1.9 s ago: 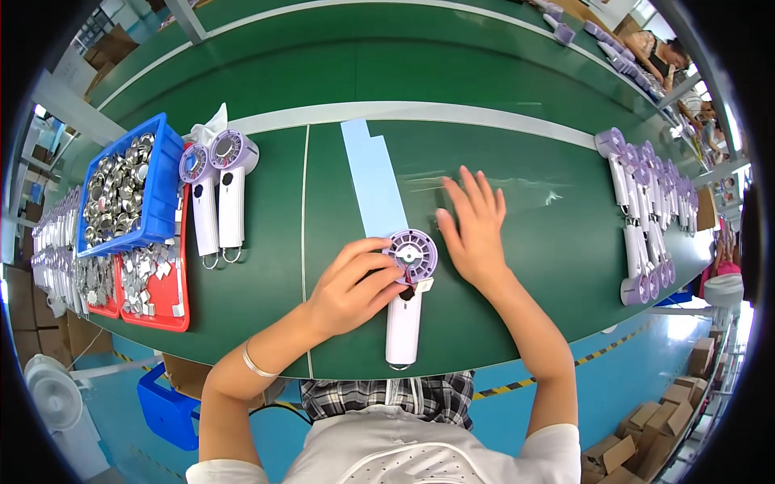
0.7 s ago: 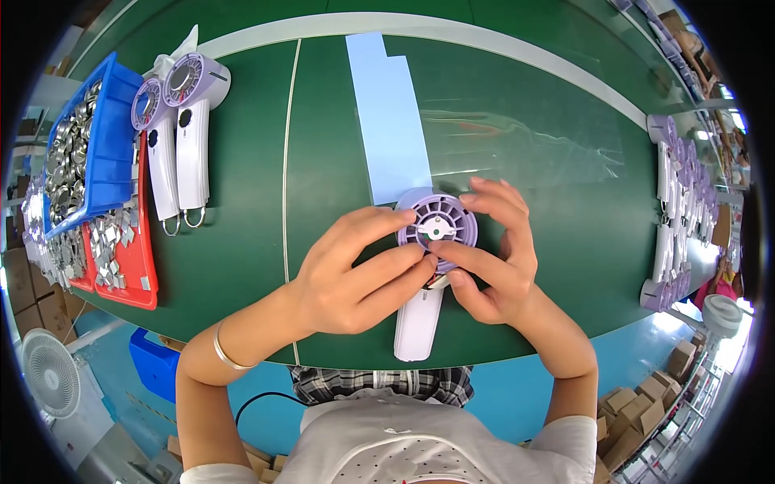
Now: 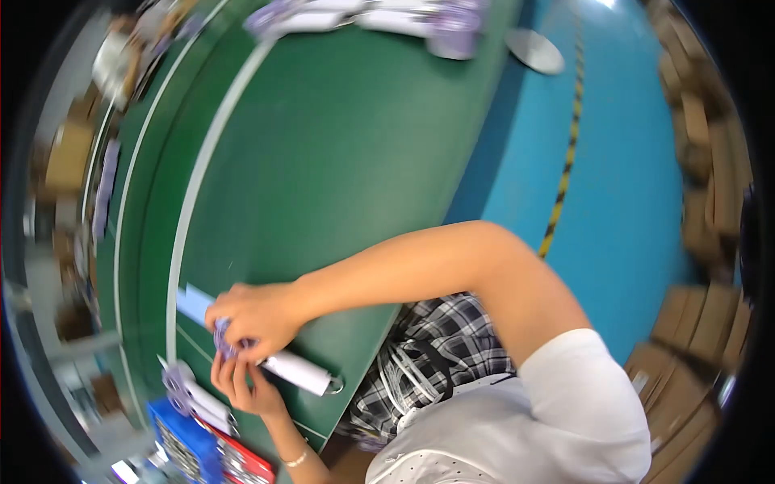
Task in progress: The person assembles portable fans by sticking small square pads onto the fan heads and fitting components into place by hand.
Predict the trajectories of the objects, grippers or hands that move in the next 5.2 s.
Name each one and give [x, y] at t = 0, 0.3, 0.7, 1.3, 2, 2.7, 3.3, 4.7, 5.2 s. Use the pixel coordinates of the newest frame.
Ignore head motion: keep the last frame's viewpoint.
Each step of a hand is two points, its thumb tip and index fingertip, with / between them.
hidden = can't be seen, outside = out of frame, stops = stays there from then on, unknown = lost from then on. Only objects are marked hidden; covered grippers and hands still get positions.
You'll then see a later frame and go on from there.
purple and white handheld fan: [266, 358] [240, 360] [234, 363] [239, 365] [255, 363] [261, 352] [285, 350] [290, 327] [292, 323]
left hand: [246, 358]/[239, 354] [214, 353]/[203, 347] [208, 359]/[194, 352] [212, 357]/[198, 351] [226, 360]/[216, 353] [236, 352]/[229, 345] [264, 349]/[255, 347] [219, 451]/[213, 454] [248, 475]/[251, 481]
right hand: [247, 359]/[242, 349] [228, 356]/[212, 344] [223, 359]/[210, 348] [228, 358]/[210, 345] [242, 362]/[221, 347] [248, 354]/[230, 339] [269, 345]/[247, 336] [294, 320]/[248, 293] [279, 312]/[249, 273]

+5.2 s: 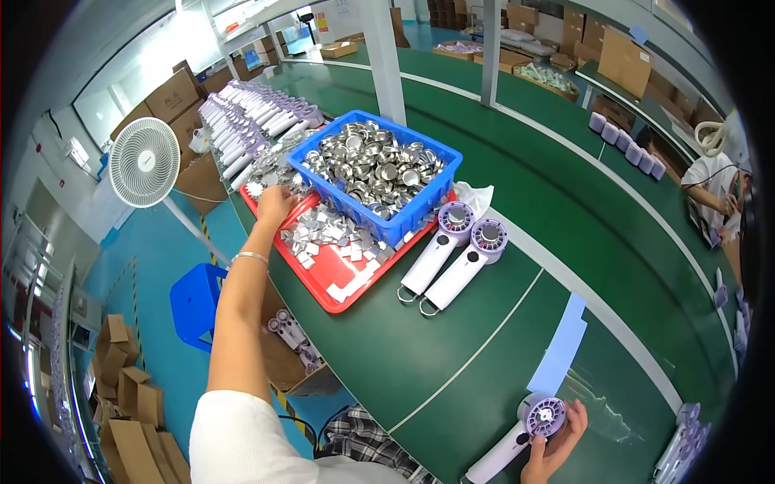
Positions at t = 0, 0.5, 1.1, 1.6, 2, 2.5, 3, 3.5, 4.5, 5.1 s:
purple and white handheld fan: [519, 436] [517, 430] [517, 434] [517, 434] [521, 432] [519, 436] [519, 435] [519, 436] [517, 437] [496, 440]
round finned metal heat sink: hidden [267, 177] [558, 389] [567, 417] [547, 417] [538, 422] [541, 421] [540, 421] [536, 422] [512, 424]
left hand: [294, 201]/[286, 199] [259, 176]/[259, 170] [547, 377]/[560, 363] [536, 411]/[557, 394] [508, 438]/[547, 404] [512, 441]/[556, 396] [516, 443]/[558, 397] [515, 443]/[557, 397] [515, 443]/[557, 395] [491, 444]/[533, 403]
right hand: [537, 434]/[570, 409] [539, 431]/[569, 404] [554, 410]/[586, 381] [567, 423]/[586, 402] [553, 424]/[566, 412] [540, 429]/[556, 414] [535, 422]/[553, 408] [534, 424]/[550, 410] [530, 427]/[540, 415] [572, 405]/[583, 386]

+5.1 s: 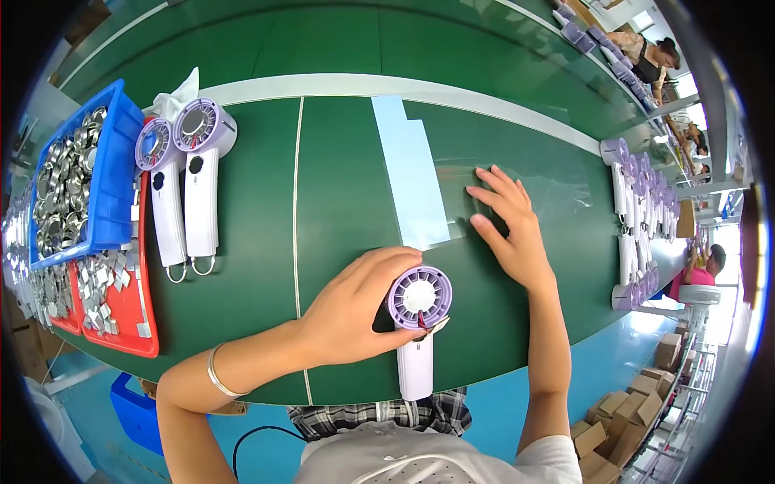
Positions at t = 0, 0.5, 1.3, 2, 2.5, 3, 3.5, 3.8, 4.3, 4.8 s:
round finned metal heat sink: [419, 296] [429, 298] [435, 296] [436, 298] [432, 297] stops
small blue square pad: hidden hidden hidden [423, 120] [460, 275] [414, 317] [421, 302] stops
right hand: [475, 215]/[471, 187] [439, 123]/[436, 116] [431, 118]/[432, 120] [427, 120]/[437, 108] [465, 267]/[493, 235] [426, 315]/[441, 313] [430, 301]/[443, 301] stops

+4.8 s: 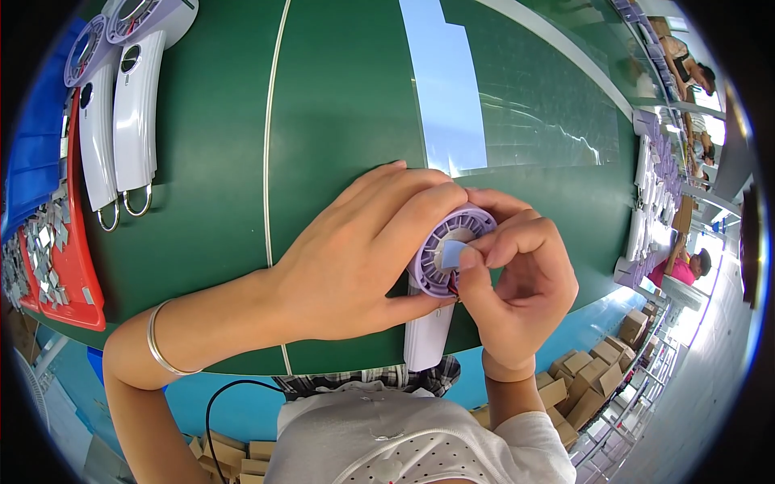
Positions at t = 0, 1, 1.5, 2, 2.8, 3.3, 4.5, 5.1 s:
purple and white handheld fan: [437, 290] [441, 284] [429, 279] [428, 276] [432, 322] [439, 295] [431, 284] [436, 287]
round finned metal heat sink: [455, 245] [456, 239] [453, 228] [448, 226] [452, 234] [455, 241] stops
small blue square pad: [454, 254] [456, 242] [454, 229] [449, 227] [454, 236] [457, 242] [448, 240] [450, 244]
small square metal block: hidden hidden hidden hidden [437, 246] [434, 267] [442, 284] [464, 241]
right hand: [460, 253]/[486, 260] [455, 262]/[502, 228] [433, 265]/[471, 193] [442, 258]/[481, 189] [438, 278]/[465, 249] [466, 218]/[487, 204] [436, 292]/[451, 278] [458, 253]/[473, 231]

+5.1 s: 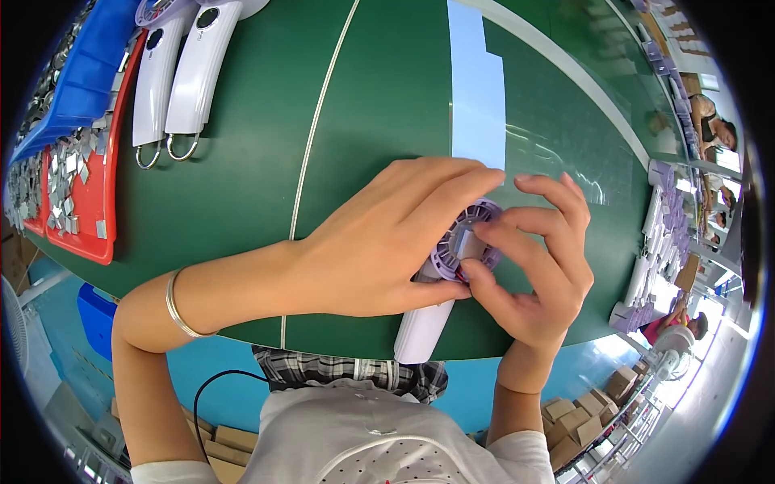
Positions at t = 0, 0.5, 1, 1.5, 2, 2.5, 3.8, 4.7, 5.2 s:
small square metal block: [473, 246] [476, 246] [474, 246] [469, 247] [459, 254] [469, 251] stops
small blue square pad: hidden hidden hidden hidden hidden hidden [494, 69] [538, 182] [460, 274]
left hand: [449, 285]/[498, 179] [444, 284]/[487, 193] [443, 289]/[488, 194] [442, 292]/[489, 197] [441, 291]/[472, 207] stops
right hand: [466, 256]/[484, 235] [470, 268]/[488, 236] [466, 271]/[486, 234] [462, 278]/[481, 236] [504, 206]/[508, 185] [518, 73]/[512, 64] [499, 68]/[505, 62] [540, 183]/[568, 171] [463, 277]/[486, 266]

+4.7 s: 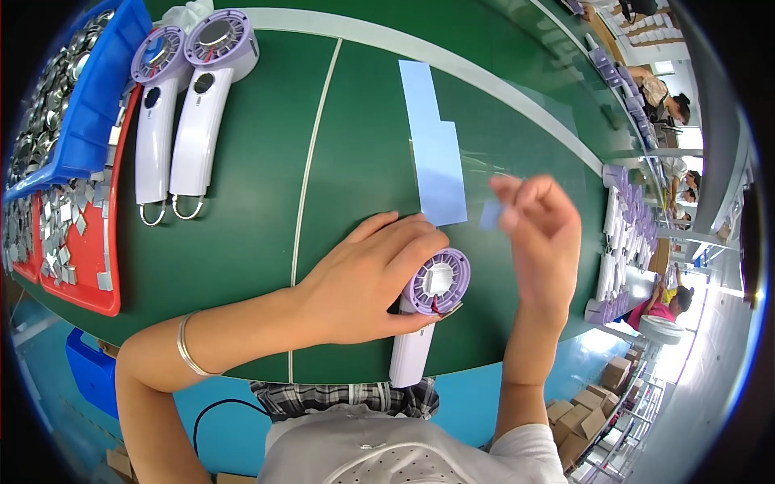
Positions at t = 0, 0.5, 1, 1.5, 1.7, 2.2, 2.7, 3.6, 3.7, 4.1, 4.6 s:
small blue square pad: [492, 215] [437, 298] [434, 285] [437, 286] [437, 286] [438, 286] [440, 286] [435, 280] stops
right hand: [494, 216]/[517, 202] [439, 301]/[457, 290] [439, 288]/[454, 281] [443, 291]/[456, 282] [444, 291]/[457, 281] [440, 289]/[454, 280] [477, 303]/[496, 268] [438, 321]/[452, 303] [433, 324]/[446, 307] [445, 317]/[462, 311] [432, 308]/[448, 298]

